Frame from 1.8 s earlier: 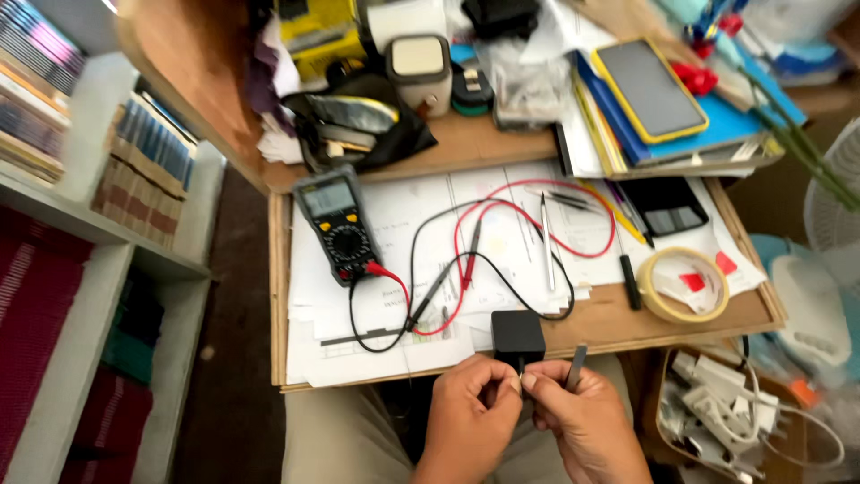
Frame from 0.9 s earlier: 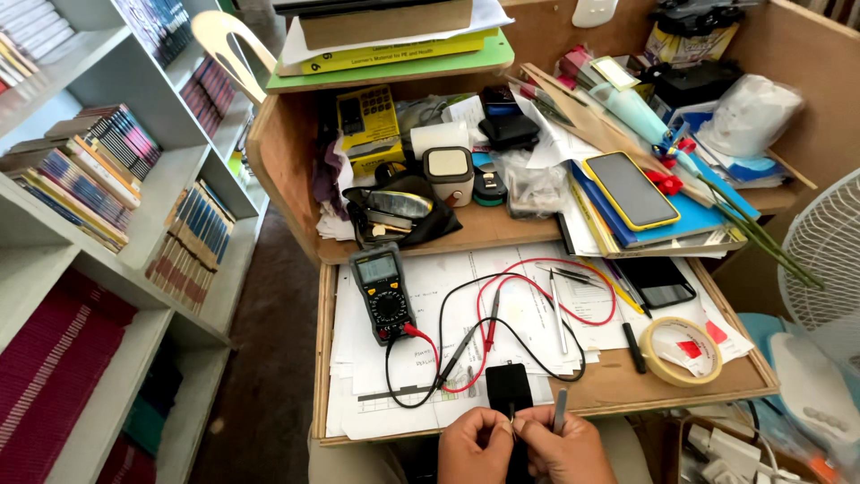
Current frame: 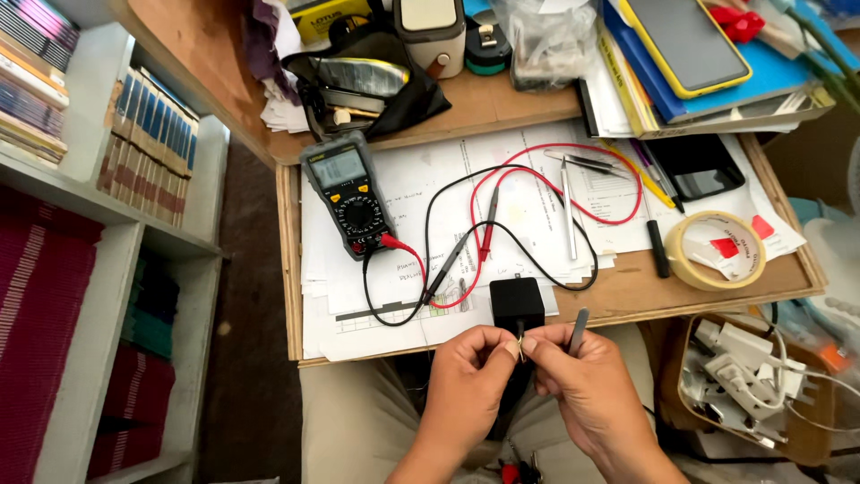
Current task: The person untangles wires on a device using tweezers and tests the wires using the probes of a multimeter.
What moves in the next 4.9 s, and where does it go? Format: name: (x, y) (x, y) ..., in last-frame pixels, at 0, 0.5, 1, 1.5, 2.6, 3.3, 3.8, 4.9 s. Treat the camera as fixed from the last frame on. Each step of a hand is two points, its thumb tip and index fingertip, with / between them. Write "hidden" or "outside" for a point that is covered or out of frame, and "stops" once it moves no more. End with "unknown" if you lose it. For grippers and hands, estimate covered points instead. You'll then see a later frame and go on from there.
silver tweezers: (576, 333) (615, 354) (598, 351) (589, 355) (585, 360) (582, 366) (584, 371) (580, 376)
right hand: (528, 343)/(528, 345) (648, 344)/(600, 315) (569, 356)/(569, 347) (554, 359)/(556, 345) (551, 364)/(552, 348) (545, 365)/(551, 352) (546, 370)/(554, 355) (540, 374)/(546, 359)

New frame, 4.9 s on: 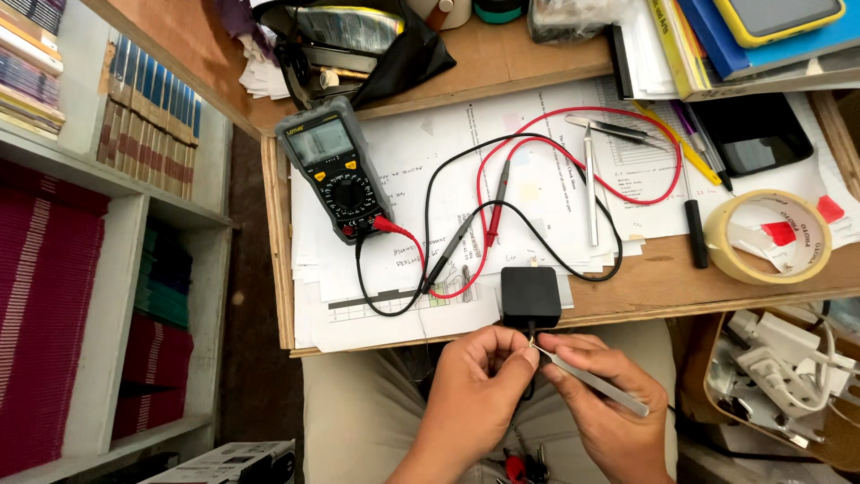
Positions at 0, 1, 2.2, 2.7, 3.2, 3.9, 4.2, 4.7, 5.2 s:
black power adapter with cable: (529, 296) (539, 309) (551, 316) (555, 315) (553, 316) (553, 312) (554, 316) (552, 314) (547, 313)
silver tweezers: (593, 380) (599, 367) (622, 384) (627, 388) (629, 397) (619, 389) (621, 400) (610, 398) (594, 396)
left hand: (533, 351)/(532, 366) (531, 364)/(527, 375) (544, 374)/(556, 385) (555, 370)/(564, 378) (552, 373)/(560, 381) (556, 367)/(558, 372) (556, 372)/(554, 377) (547, 374)/(549, 376) (528, 358)/(538, 357)
right hand: (547, 374)/(555, 360) (559, 377)/(561, 357) (576, 391)/(577, 368) (579, 392)/(584, 369) (581, 396)/(583, 373) (576, 391)/(584, 369) (576, 397)/(586, 376) (569, 394)/(571, 374) (585, 406)/(565, 385)

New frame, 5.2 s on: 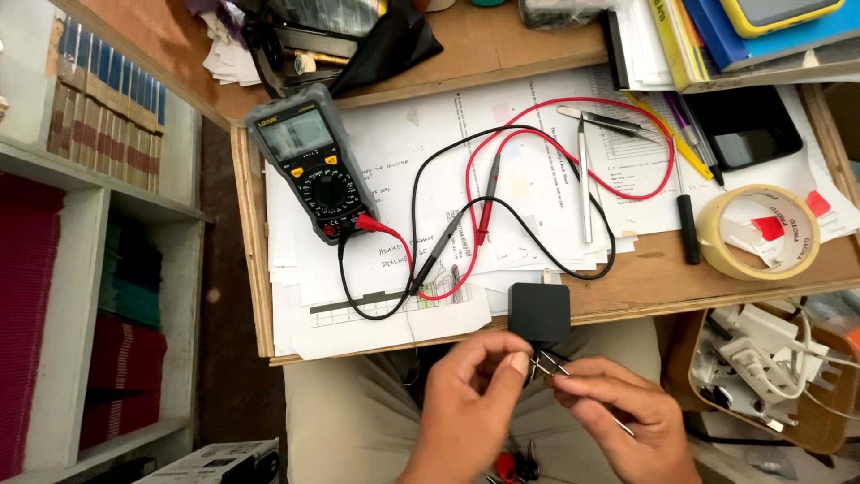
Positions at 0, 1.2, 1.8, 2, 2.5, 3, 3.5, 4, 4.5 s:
silver tweezers: (586, 395) (579, 376) (590, 379) (591, 376) (597, 379) stops
left hand: (519, 359)/(530, 357) (519, 351)/(507, 352) (537, 337)/(546, 346) (549, 340)/(558, 349) (546, 344)/(551, 366) (539, 346)/(543, 363) (550, 372)/(559, 373) (548, 372)/(557, 377) (545, 378)/(549, 386)
right hand: (576, 405)/(556, 384) (575, 384)/(579, 358) (570, 368)/(558, 348) (571, 370)/(567, 353) (574, 372)/(569, 358) (573, 367)/(567, 356) (575, 366)/(576, 368) (573, 372)/(572, 372) (572, 374)/(570, 371)

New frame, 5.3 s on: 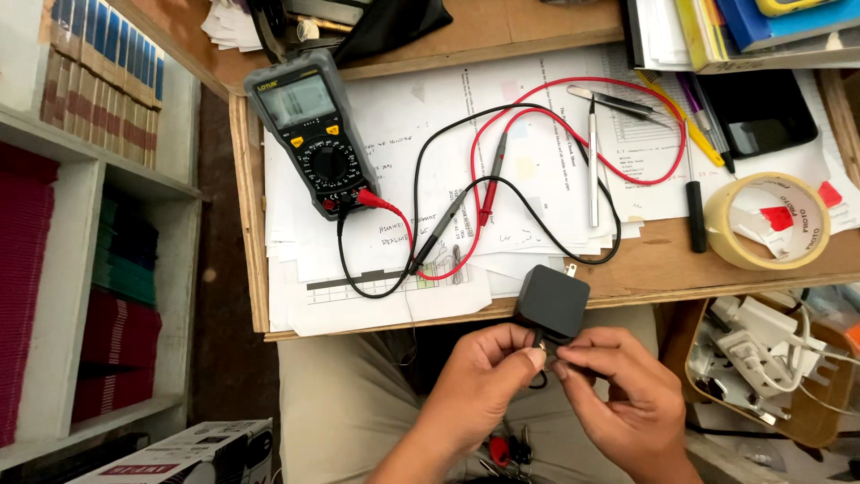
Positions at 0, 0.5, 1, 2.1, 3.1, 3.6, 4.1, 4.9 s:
black power adapter with cable: (551, 302) (553, 306) (554, 304) (558, 300) (563, 294) (564, 293) (559, 279) (548, 281)
silver tweezers: (586, 371) (579, 370) (577, 367) (581, 365) (595, 363) (636, 350) (626, 214) (629, 224)
left hand: (541, 355)/(544, 364) (535, 361)/(539, 363) (536, 362)/(537, 361) (540, 357)/(540, 358) (549, 347)/(550, 354) (550, 346)/(549, 349) (517, 334)/(525, 306) (442, 379)/(445, 369)
right hand: (560, 364)/(562, 352) (557, 367)/(557, 354) (558, 370)/(560, 354) (565, 366)/(566, 354) (578, 366)/(577, 351) (617, 347)/(619, 320) (633, 216)/(632, 202) (550, 365)/(548, 356)

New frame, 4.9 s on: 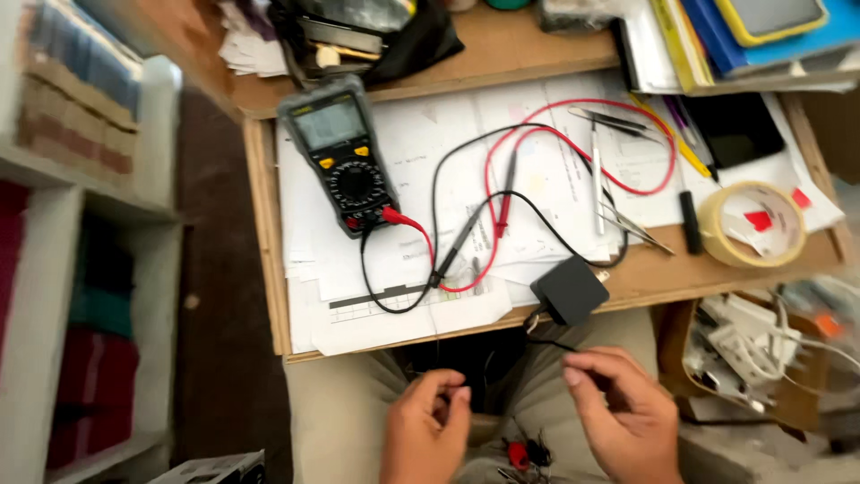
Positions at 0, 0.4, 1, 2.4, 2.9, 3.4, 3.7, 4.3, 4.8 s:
red multimeter probe: (507, 195) (507, 195) (507, 195) (664, 298) (620, 327) (606, 327) stops
black multimeter probe: (456, 246) (456, 246) (456, 246) (468, 310) (471, 319) (471, 323) (473, 322) (473, 323) (490, 341)
left hand: (462, 393)/(464, 383) (416, 388)/(419, 392) (429, 363)/(435, 365) (507, 326)/(499, 315) (502, 330)/(500, 316) (503, 330)/(507, 321) (504, 331)/(503, 319) (504, 332)/(504, 323) (510, 346)/(513, 329)
right hand: (572, 371)/(569, 363) (565, 368)/(564, 358) (585, 236)/(575, 218) (663, 336)/(639, 306) (590, 338)/(601, 317) (577, 332)/(584, 309) stops

